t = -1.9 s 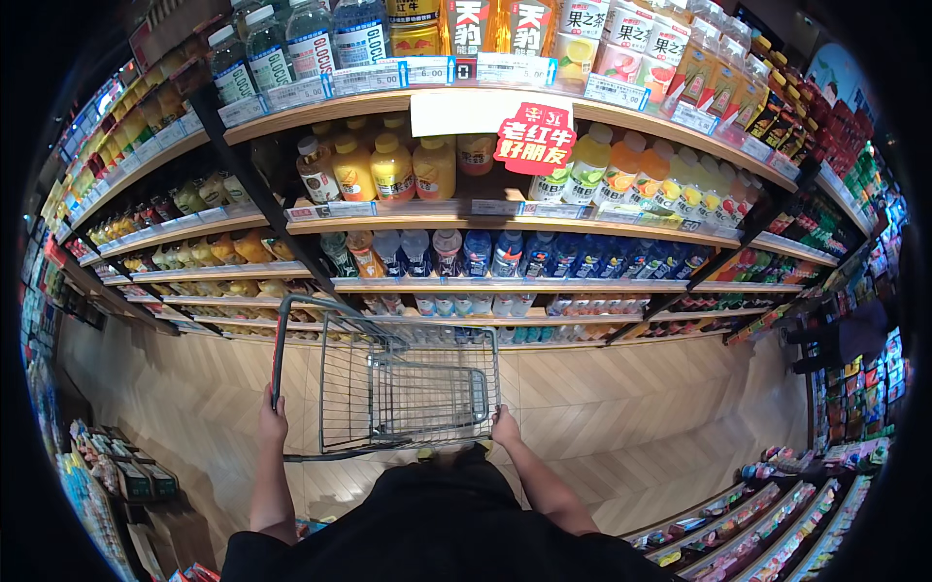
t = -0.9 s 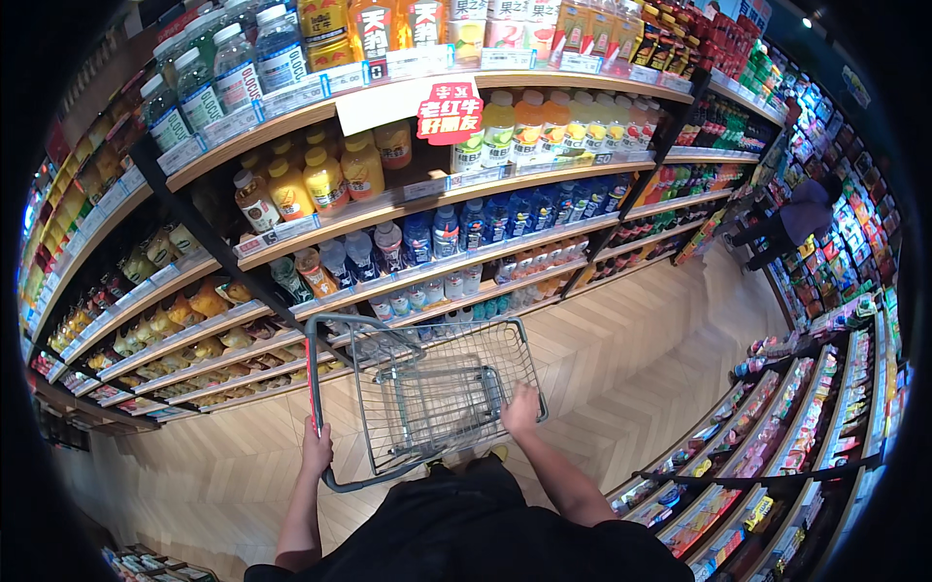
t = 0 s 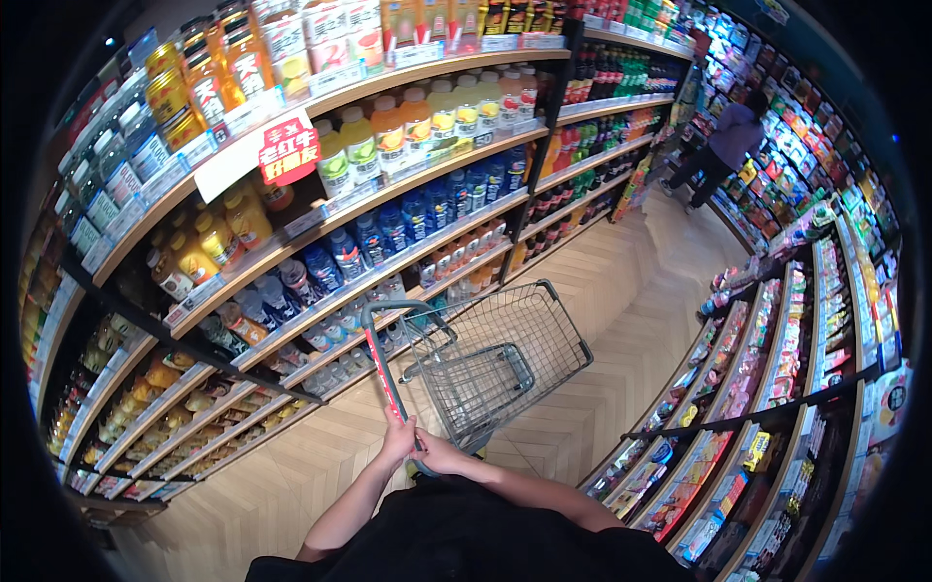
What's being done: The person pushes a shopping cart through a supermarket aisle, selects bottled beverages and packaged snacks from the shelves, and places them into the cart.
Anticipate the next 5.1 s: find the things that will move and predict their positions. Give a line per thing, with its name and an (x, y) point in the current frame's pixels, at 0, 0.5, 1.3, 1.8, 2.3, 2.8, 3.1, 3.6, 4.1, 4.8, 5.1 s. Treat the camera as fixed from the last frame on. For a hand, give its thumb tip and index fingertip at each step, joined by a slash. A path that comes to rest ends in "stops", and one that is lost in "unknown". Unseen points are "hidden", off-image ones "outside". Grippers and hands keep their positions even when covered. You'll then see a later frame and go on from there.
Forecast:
metal shopping cart with red handle: (485, 367) (512, 354) (553, 341) (568, 323) (570, 305) (541, 290) (529, 281) stops
left hand: (413, 416)/(399, 406) (420, 378)/(432, 357) (480, 373)/(475, 358) (527, 352)/(504, 330) (529, 309)/(511, 304) (499, 289)/(483, 286) (487, 283)/(472, 280) (474, 281)/(466, 276) (478, 289)/(472, 270) (477, 297)/(474, 278) (479, 296)/(476, 276)
right hand: (410, 453)/(410, 433) (454, 446)/(444, 425) (511, 410)/(521, 428) (541, 378)/(551, 398) (542, 349)/(551, 369) (518, 328)/(529, 348) (501, 331)/(511, 348) (491, 338)/(493, 352) (528, 297)/(520, 304) (562, 25)/(557, 13) (546, 1)/outside

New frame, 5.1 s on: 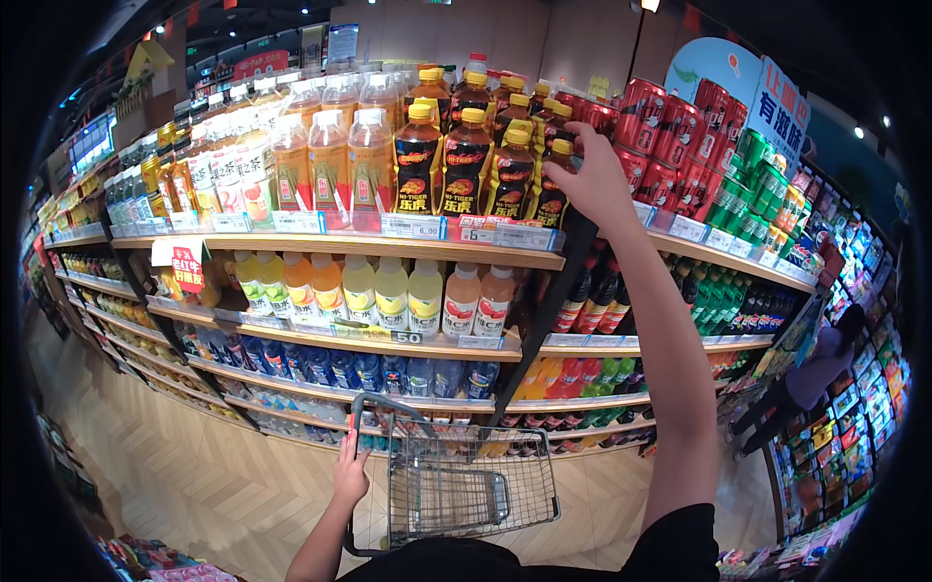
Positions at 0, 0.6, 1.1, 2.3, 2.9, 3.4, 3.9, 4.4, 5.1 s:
Hi-Tiger energy drink bottle with yellow cap: (466, 164) (466, 164) (458, 166) (435, 468) (411, 529) (415, 526) (417, 516) stops
Hi-Tiger energy drink bottle with yellow cap: (417, 162) (417, 162) (417, 162) (417, 162) (417, 162) (417, 162) (417, 162) (411, 155) (467, 133)
left hand: (357, 470)/(369, 453) (366, 450)/(368, 430) (471, 204)/(441, 153) (446, 483)/(432, 451) (412, 540)/(410, 524) (411, 541)/(409, 526) (412, 495)/(406, 483) (430, 221)/(394, 163) (449, 233)/(414, 148)
right hand: (548, 161)/(568, 129) (446, 159)/(468, 100) (451, 157)/(469, 106) (445, 468)/(434, 453) (419, 522)/(412, 516) (422, 529)/(412, 519) (414, 459)/(409, 448) (398, 155)/(439, 126) (432, 166)/(477, 114)

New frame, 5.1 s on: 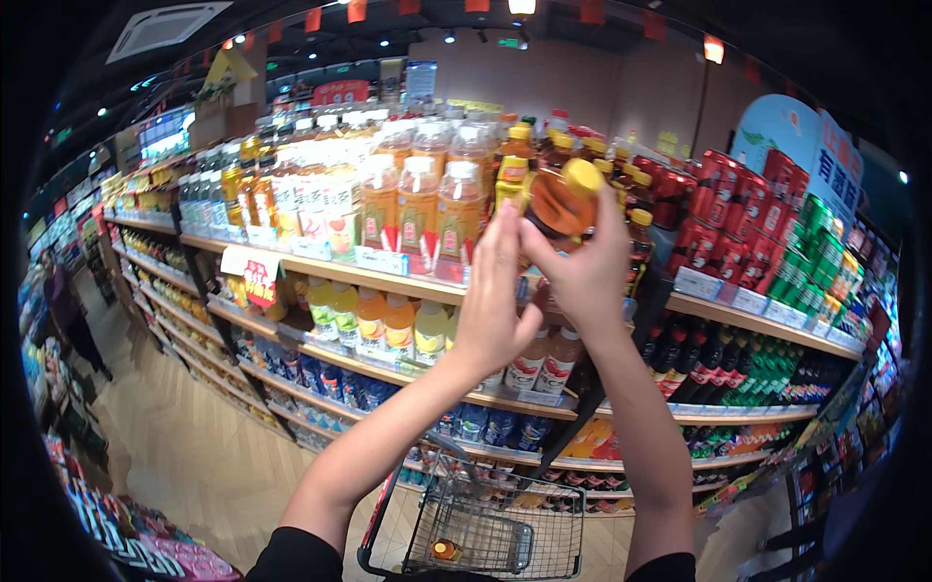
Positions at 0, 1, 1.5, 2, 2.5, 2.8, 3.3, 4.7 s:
Hi-Tiger energy drink bottle with yellow cap: (559, 207) (468, 507) (454, 531) (440, 537) (443, 530) stops
Hi-Tiger energy drink bottle with yellow cap: (556, 151) (556, 151) (556, 151) (556, 151) (556, 151) (556, 151) (544, 183) (486, 414)
left hand: (528, 294)/(504, 211) (425, 558)/(429, 535) (418, 574)/(417, 550) (410, 577)/(408, 552) (411, 555)/(411, 539) (490, 413)/(496, 386) (554, 275)/(547, 221) (467, 482)/(478, 449)
right hand: (520, 231)/(565, 182) (458, 518)/(464, 493) (447, 541)/(453, 520) (433, 543)/(443, 525) (445, 527)/(448, 509) (543, 321)/(546, 298) (539, 178)/(558, 125) (474, 431)/(486, 383)

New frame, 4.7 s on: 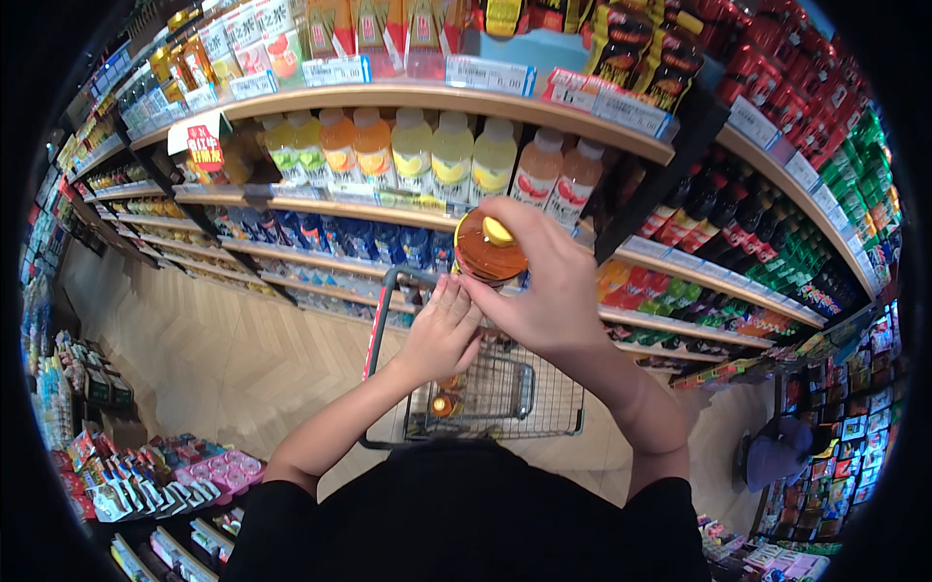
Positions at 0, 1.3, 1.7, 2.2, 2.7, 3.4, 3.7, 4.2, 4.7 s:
Hi-Tiger energy drink bottle with yellow cap: (489, 250) (448, 358) stops
Hi-Tiger energy drink bottle with yellow cap: (502, 15) (502, 15) (502, 15) outside outside (499, 290) (471, 323) (456, 333) (452, 334)
left hand: (469, 336)/(481, 295) (401, 431)/(407, 408) (430, 337)/(430, 304) (554, 66)/outside (529, 32)/outside (461, 341)/(474, 311) (428, 414)/(436, 397) (425, 438)/(431, 412) (423, 440)/(428, 414)
right hand: (473, 276)/(486, 208) (447, 368)/(443, 345) (449, 323)/(445, 312) outside outside (476, 308)/(503, 270) (459, 335)/(471, 312) (447, 344)/(456, 325) (445, 346)/(455, 325)

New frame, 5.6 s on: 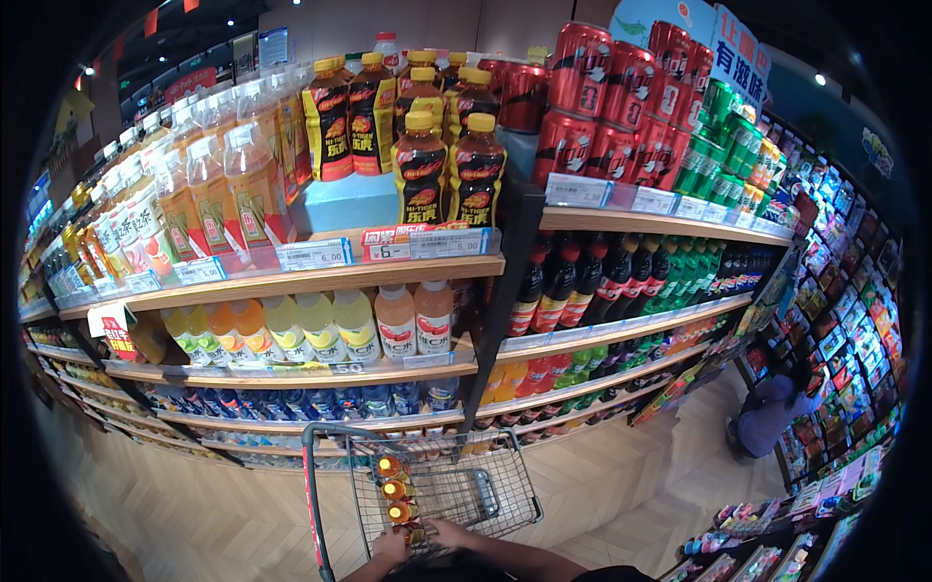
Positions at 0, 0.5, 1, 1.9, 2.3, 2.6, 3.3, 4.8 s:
Hi-Tiger energy drink bottle with yellow cap: (414, 537) (413, 536) (415, 524) (348, 374) (329, 119) (326, 99) (325, 144) (319, 133)
left hand: (413, 547)/(407, 530) (408, 537)/(402, 531) (421, 528)/(413, 515) (376, 381)/(344, 315) (335, 175)/(285, 101) (354, 165)/(318, 117) (363, 187)/(328, 146) (407, 527)/(399, 504)
right hand: (426, 537)/(421, 521) (437, 548)/(426, 527) (416, 540)/(413, 511) (356, 394)/(375, 332) (311, 136)/(362, 106) (315, 98)/(362, 80) (302, 113)/(344, 103) (416, 515)/(405, 497)

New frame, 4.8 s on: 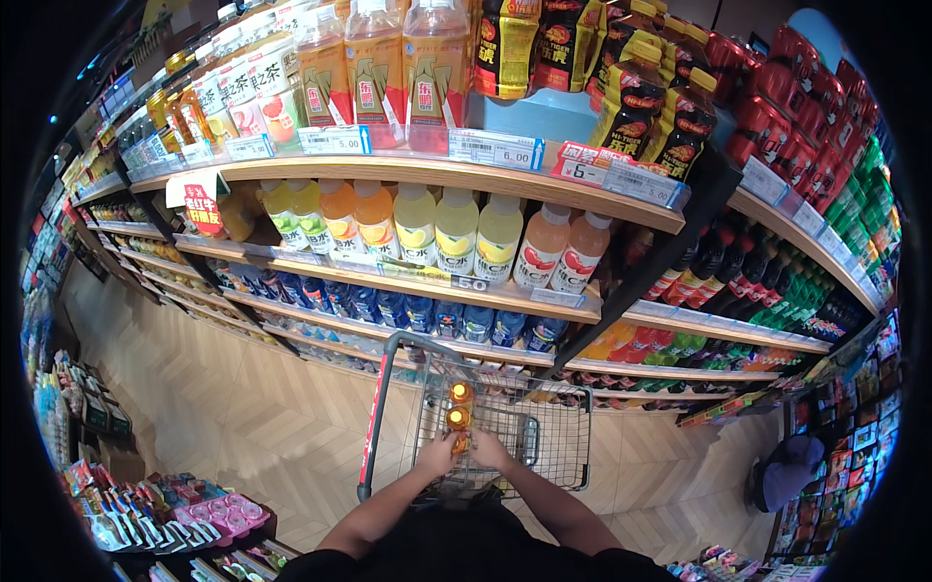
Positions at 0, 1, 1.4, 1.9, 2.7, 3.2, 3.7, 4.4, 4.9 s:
Hi-Tiger energy drink bottle with yellow cap: (459, 442) (461, 454) (489, 380) (599, 30) (581, 25) (574, 29) (565, 50) stops
left hand: (456, 458)/(457, 432) (471, 457)/(467, 442) (483, 413)/(470, 358) (574, 142)/(532, 28) (578, 93)/(547, 24) (575, 99)/(552, 51) (563, 94)/(549, 53) (483, 293)/(480, 282) (464, 431)/(461, 414)
right hand: (470, 449)/(465, 427) (460, 474)/(465, 441) (476, 408)/(504, 353) (561, 58)/(613, 13) (567, 45)/outside (568, 55)/(611, 4) (574, 54)/outside (570, 316)/(571, 298) (486, 466)/(491, 448)

